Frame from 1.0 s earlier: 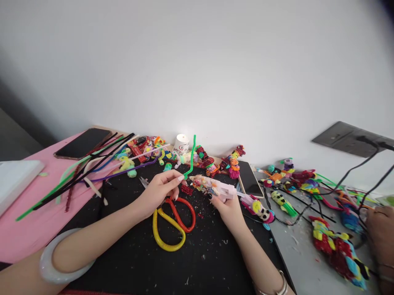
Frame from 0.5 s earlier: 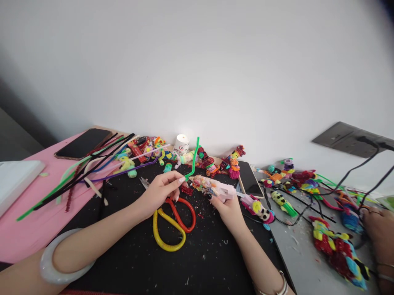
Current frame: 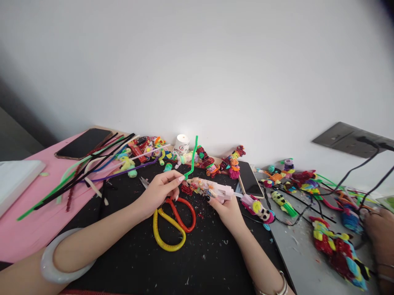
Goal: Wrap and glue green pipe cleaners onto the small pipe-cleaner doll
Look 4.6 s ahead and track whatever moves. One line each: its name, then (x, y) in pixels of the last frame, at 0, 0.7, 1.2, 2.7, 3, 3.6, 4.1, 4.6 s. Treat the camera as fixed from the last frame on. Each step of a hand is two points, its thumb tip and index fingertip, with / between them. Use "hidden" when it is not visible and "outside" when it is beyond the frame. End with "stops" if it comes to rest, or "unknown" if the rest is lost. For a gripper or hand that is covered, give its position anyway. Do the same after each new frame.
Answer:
short bent green pipe cleaner: (193, 160) (193, 166) (196, 170) (197, 169) (195, 168) (204, 172) (217, 201) (214, 202)
pale pink hot glue gun: (212, 189) (214, 189) (213, 190) (215, 188) (220, 186) (207, 188) stops
left hand: (184, 178)/(183, 183) (185, 179)/(182, 185) (185, 181)/(183, 186) (185, 181)/(180, 184) (183, 179)/(181, 183) (187, 188)/(186, 196) (192, 202)/(196, 210) (192, 195)/(192, 204)
right hand: (207, 198)/(205, 186) (209, 197)/(208, 186) (208, 198)/(207, 185) (209, 196)/(208, 186) (214, 193)/(213, 185) (218, 194)/(213, 179) (216, 199)/(215, 206) (212, 199)/(216, 212)

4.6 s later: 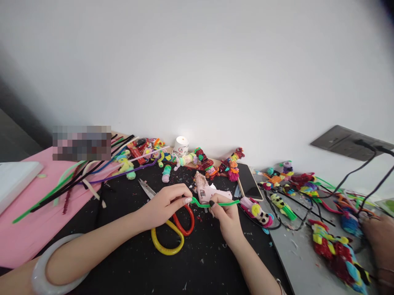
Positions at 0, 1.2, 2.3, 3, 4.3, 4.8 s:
short bent green pipe cleaner: (213, 205) (211, 205) (209, 203) (203, 207) (214, 203) (214, 204)
left hand: (191, 197)/(191, 206) (193, 214)/(189, 220) (192, 196)/(188, 204) (188, 190)/(187, 198) (194, 199)/(194, 205) (195, 203)/(196, 206)
right hand: (211, 201)/(214, 215) (211, 199)/(217, 215) (206, 201)/(203, 214) (199, 205)/(190, 211) (206, 200)/(205, 212) (205, 201)/(206, 215)

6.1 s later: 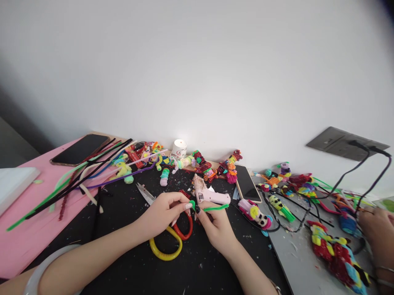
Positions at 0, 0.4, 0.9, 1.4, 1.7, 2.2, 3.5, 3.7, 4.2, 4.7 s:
short bent green pipe cleaner: (206, 210) (206, 209) (217, 203) (208, 208) (207, 209) (207, 207) (204, 202) (204, 202) (202, 203) (199, 206)
left hand: (191, 204)/(189, 213) (191, 205)/(189, 214) (191, 207)/(191, 204) (187, 209)/(193, 208) (187, 211)/(193, 209) (187, 212)/(193, 212) (188, 217)/(192, 219) (188, 219)/(192, 221) (188, 224)/(192, 226) (189, 226)/(191, 228)
right hand: (197, 209)/(194, 219) (198, 209)/(194, 218) (207, 200)/(206, 216) (200, 211)/(202, 226) (199, 211)/(201, 227) (199, 211)/(200, 226) (199, 205)/(205, 219) (199, 205)/(205, 219) (198, 207)/(204, 221) (197, 208)/(206, 221)

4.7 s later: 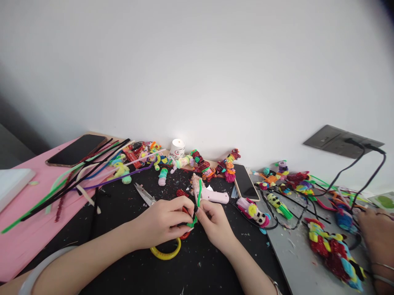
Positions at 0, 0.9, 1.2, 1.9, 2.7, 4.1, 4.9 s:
short bent green pipe cleaner: (198, 205) (204, 200) (204, 200) (208, 197) (208, 197) (204, 200) (190, 178)
left hand: (188, 225)/(190, 228) (192, 212)/(195, 211) (192, 213)/(195, 210) (188, 198)/(192, 198) (188, 200)/(193, 196) (191, 211)/(193, 205) (184, 190)/(182, 186)
right hand: (196, 207)/(205, 220) (201, 202)/(208, 216) (202, 202)/(208, 216) (205, 200)/(212, 214) (205, 200)/(211, 215) (201, 203)/(208, 217) (214, 203)/(208, 186)

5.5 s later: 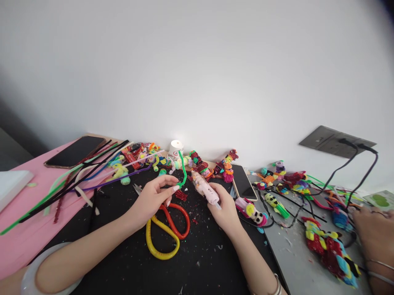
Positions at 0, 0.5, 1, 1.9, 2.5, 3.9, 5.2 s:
short bent green pipe cleaner: (185, 174) (183, 170) (183, 170) (182, 170) (180, 170) (172, 169) (203, 203)
pale pink hot glue gun: (206, 189) (210, 194) (208, 194) (206, 196) (204, 197) (203, 198) (200, 193)
right hand: (210, 200)/(205, 188) (202, 201)/(200, 190) (201, 202)/(198, 189) (200, 204)/(197, 191) (199, 205)/(196, 193) (200, 206)/(198, 202) (203, 203)/(204, 211)

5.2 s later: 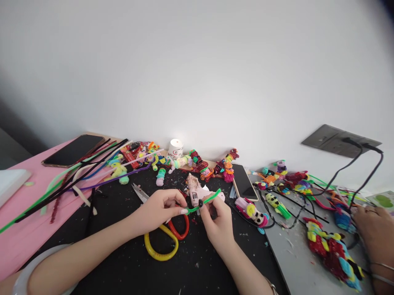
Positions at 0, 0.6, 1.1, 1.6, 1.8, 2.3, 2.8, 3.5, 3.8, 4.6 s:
short bent green pipe cleaner: (203, 203) (205, 211) (199, 214) (195, 213) (194, 214) (192, 213) (209, 197) (202, 203) stops
left hand: (187, 210)/(185, 209) (188, 203)/(183, 203) (187, 199)/(181, 199) (186, 198)/(181, 199) (187, 198)/(182, 200) (188, 198)/(183, 201) (188, 203)/(189, 202) (186, 215)/(192, 207) (185, 218)/(190, 216) (185, 215)/(187, 214)
right hand: (203, 204)/(203, 211) (200, 210)/(202, 218) (194, 212)/(194, 219) (193, 212)/(191, 220) (190, 213)/(188, 221) (189, 213)/(185, 219) (208, 197)/(208, 209) (201, 203)/(201, 215) (197, 206)/(202, 219) (197, 207)/(199, 218)

